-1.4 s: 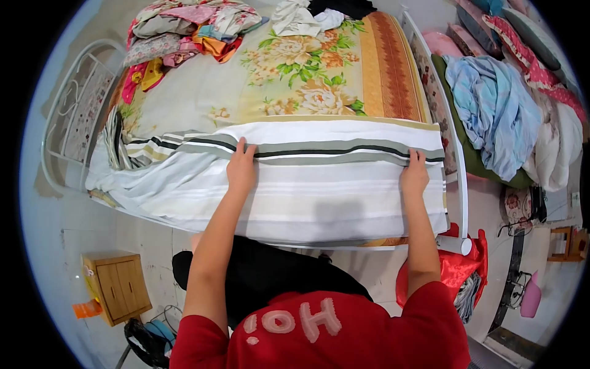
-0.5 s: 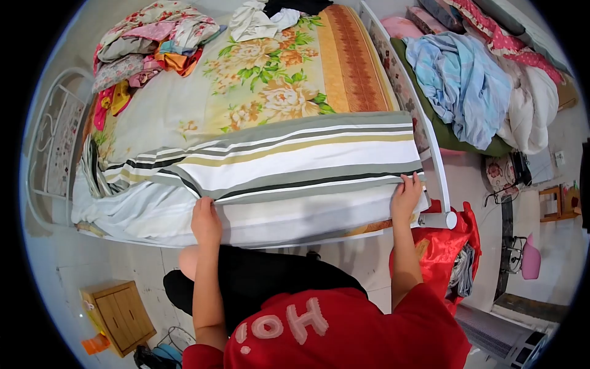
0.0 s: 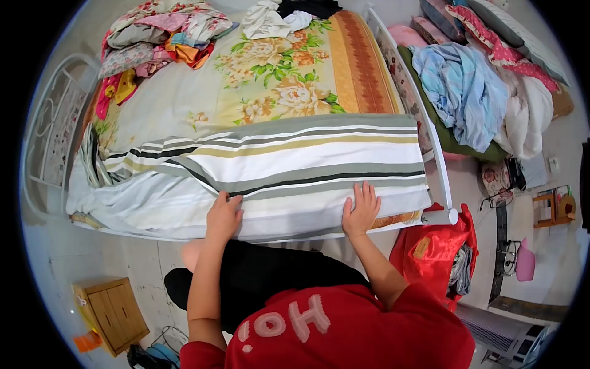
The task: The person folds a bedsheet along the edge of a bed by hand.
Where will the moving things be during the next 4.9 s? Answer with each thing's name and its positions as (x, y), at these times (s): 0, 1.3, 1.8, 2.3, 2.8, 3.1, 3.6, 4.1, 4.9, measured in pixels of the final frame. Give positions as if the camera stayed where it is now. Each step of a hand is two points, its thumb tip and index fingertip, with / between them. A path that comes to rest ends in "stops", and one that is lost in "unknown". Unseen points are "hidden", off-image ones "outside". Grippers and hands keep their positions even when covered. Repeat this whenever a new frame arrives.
white bedsheet with grey, black and olive stripes: (240, 180) (166, 205) (134, 199) (129, 201) (123, 197) (103, 200) (89, 213) (72, 230) (101, 193)
left hand: (240, 212)/(239, 198) (149, 223)/(142, 209) (151, 220)/(150, 201) (115, 191)/(111, 180) (109, 182)/(110, 177) (88, 179)/(93, 174) (63, 189)/(66, 185) (56, 249)/(55, 247) (73, 199)/(73, 202)
right hand: (349, 200)/(357, 185) (168, 191)/(166, 186) (127, 140)/(128, 137) (166, 236)/(163, 233) (116, 191)/(114, 182) (94, 224)/(89, 220) (97, 243)/(98, 239) (93, 246)/(96, 243) (93, 222)/(88, 211)

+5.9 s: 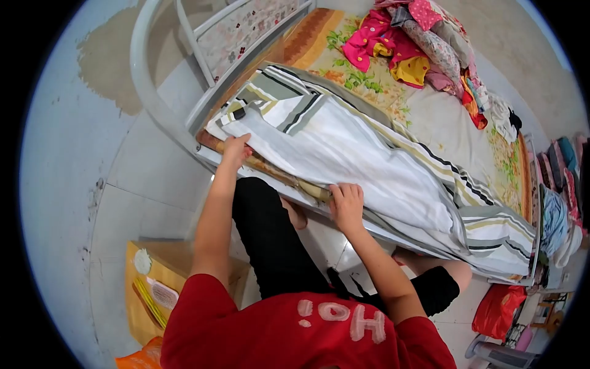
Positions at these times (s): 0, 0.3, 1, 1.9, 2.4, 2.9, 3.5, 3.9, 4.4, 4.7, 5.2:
white bedsheet with grey, black and olive stripes: (401, 189) (398, 181) (390, 170) (379, 150) (374, 150) (387, 165) (408, 180) (419, 189) (429, 198) (426, 197) (401, 164)
left hand: (246, 133)/(243, 135) (254, 100)/(249, 92) (221, 124)/(216, 124) (221, 128)/(224, 129) (224, 129)/(225, 129) (265, 113)/(250, 106) (366, 178)/(371, 164) (371, 175)/(372, 167) (353, 177)/(351, 169) (345, 180)/(343, 172) (267, 141)/(260, 134)
right hand: (336, 198)/(334, 193) (371, 147)/(371, 136) (308, 192)/(309, 189) (342, 84)/(344, 85) (290, 74)/(291, 74) (327, 152)/(324, 143) (434, 184)/(434, 176) (439, 184)/(444, 179) (440, 188)/(441, 186) (434, 188)/(437, 187) (349, 112)/(353, 103)

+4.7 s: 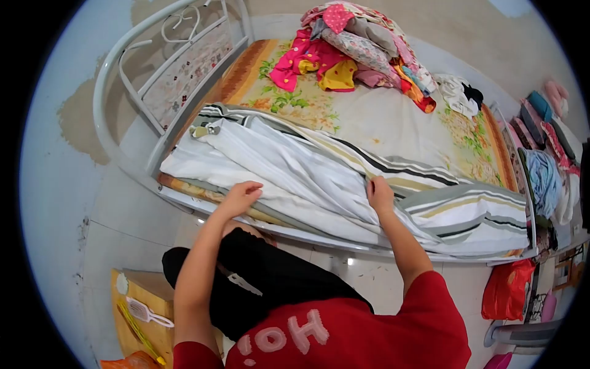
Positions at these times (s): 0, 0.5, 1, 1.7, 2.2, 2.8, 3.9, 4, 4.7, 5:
white bedsheet with grey, black and olive stripes: (355, 194) (322, 167) (302, 171) (257, 158) (232, 153) (235, 158) (263, 172) (262, 172) (252, 166) (243, 161)
left hand: (259, 193)/(260, 187) (204, 173)/(199, 168) (184, 181)/(180, 178) (172, 171)/(168, 175) (157, 163)/(153, 165) (166, 157)/(163, 157) (161, 171)/(156, 167) (158, 173)/(155, 169) (154, 179)/(153, 179) (156, 173)/(155, 170)
right hand: (370, 183)/(372, 182) (269, 132)/(270, 123) (256, 123)/(256, 119) (204, 100)/(206, 96) (199, 95)/(202, 95) (203, 120)/(203, 115) (231, 144)/(220, 132) (231, 144)/(218, 134) (206, 117)/(209, 116) (201, 115)/(203, 112)

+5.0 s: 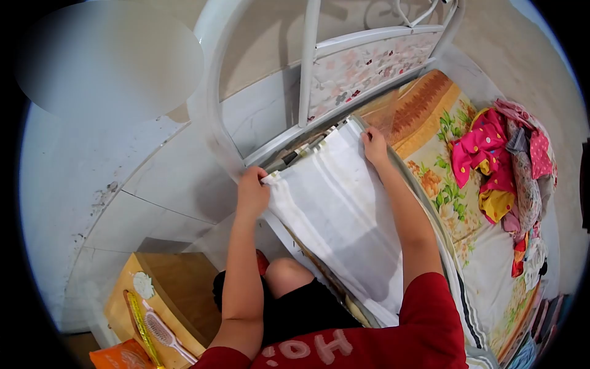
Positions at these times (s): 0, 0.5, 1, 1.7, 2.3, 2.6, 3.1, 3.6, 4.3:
white bedsheet with grey, black and olive stripes: (392, 263) (390, 264) (389, 270) (405, 289) (409, 296) (410, 298) (429, 303) (430, 303) (432, 294)
left hand: (263, 183)/(264, 178) (253, 186)/(256, 183) (273, 175)/(269, 163) (266, 158)/(270, 155) (259, 151)/(261, 146) (264, 159)/(261, 153) (331, 204)/(330, 185) (329, 205)/(329, 187) (307, 190)/(302, 172)
right hand: (363, 134)/(366, 131) (365, 126)/(368, 127) (368, 131)/(374, 120) (340, 269)/(343, 251) (360, 267)/(359, 262) (342, 275)/(341, 270) (433, 242)/(438, 237) (422, 259)/(428, 255) (380, 271)/(385, 261)

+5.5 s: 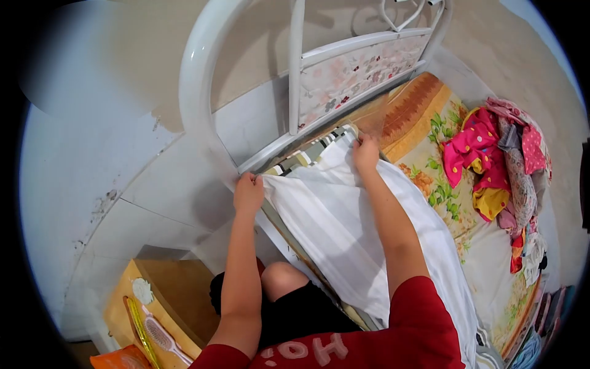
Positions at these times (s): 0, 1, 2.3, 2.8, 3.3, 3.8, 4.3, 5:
white bedsheet with grey, black and olive stripes: (415, 263) (398, 263) (440, 339) (444, 354) (453, 352) (457, 351) (464, 362) (459, 351)
left hand: (260, 177)/(254, 180) (251, 181)/(248, 172) (388, 340)/(391, 333) (405, 355)/(414, 350) (422, 368)/(426, 363) (432, 368)/(434, 364) (449, 363)/(453, 357) (448, 345)/(453, 336)
right hand: (356, 142)/(361, 134) (346, 141)/(356, 126) (414, 360)/(419, 357) outside (481, 336)/(486, 334) (478, 332)/(484, 329) (470, 362)/(475, 360) (466, 353)/(475, 343)

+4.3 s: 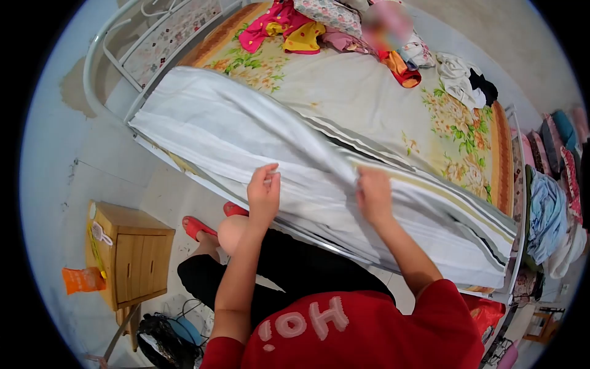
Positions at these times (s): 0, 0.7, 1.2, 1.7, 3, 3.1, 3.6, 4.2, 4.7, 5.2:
white bedsheet with grey, black and olive stripes: (327, 180) (340, 180) (341, 188) (338, 189) (324, 189) (323, 190) (321, 191) (319, 191) (322, 192) (332, 194)
left hand: (280, 177)/(279, 166) (293, 167)/(295, 155) (286, 186)/(288, 177) (301, 191)/(294, 187) (267, 163)/(257, 156) (261, 163)/(253, 156) (266, 165)/(270, 164) (262, 173)/(262, 171) (257, 184)/(255, 187) (292, 198)/(298, 172)
right hand: (363, 188)/(363, 178) (371, 187)/(374, 168) (363, 209)/(365, 193) (338, 181)/(342, 169) (315, 201)/(315, 175) (323, 188)/(326, 168) (321, 193)/(317, 180) (318, 213)/(318, 201) (317, 230)/(312, 218) (366, 230)/(361, 214)

